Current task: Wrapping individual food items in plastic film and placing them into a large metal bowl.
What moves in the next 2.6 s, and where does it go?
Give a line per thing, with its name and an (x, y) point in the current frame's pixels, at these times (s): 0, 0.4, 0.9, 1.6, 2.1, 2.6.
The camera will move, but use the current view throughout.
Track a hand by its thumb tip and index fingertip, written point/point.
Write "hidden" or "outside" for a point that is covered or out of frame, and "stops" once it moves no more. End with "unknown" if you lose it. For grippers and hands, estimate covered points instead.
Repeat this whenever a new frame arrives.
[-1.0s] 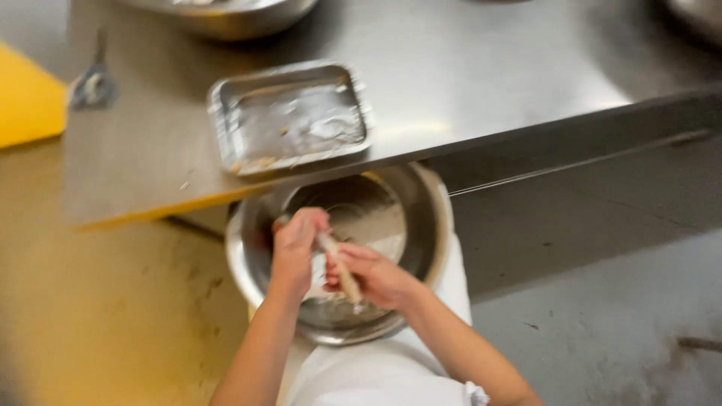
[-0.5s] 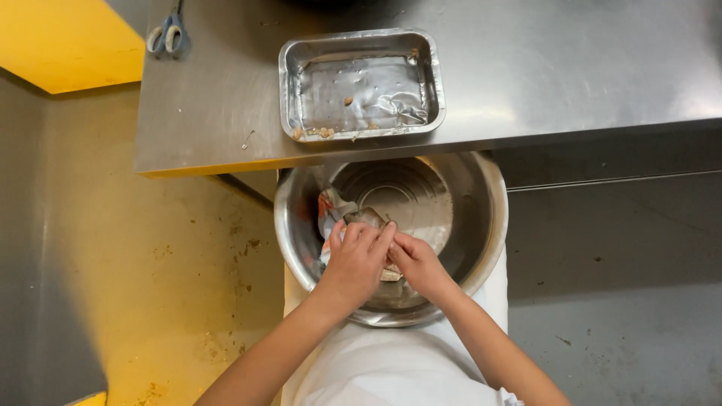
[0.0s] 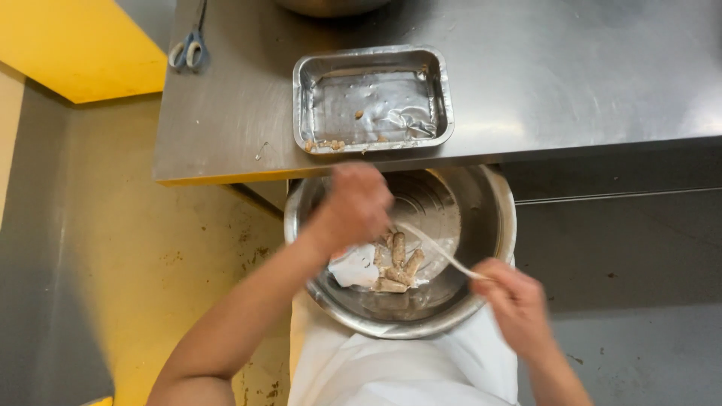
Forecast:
clear plastic film: (434, 247) (425, 238) (387, 244) (401, 266) (408, 253) (393, 250)
white and orange wrapper: (353, 264) (353, 264) (353, 264) (353, 264) (353, 264) (386, 265)
left hand: (370, 198)/(364, 201) (354, 209)/(351, 176) (384, 230)/(388, 236) (397, 274)/(396, 270) (398, 253)/(401, 249) (388, 254)/(388, 239)
right hand: (487, 280)/(477, 286) (450, 249)/(446, 255) (397, 246)/(395, 244) (404, 271)/(405, 261) (402, 260)/(396, 260) (401, 253)/(394, 260)

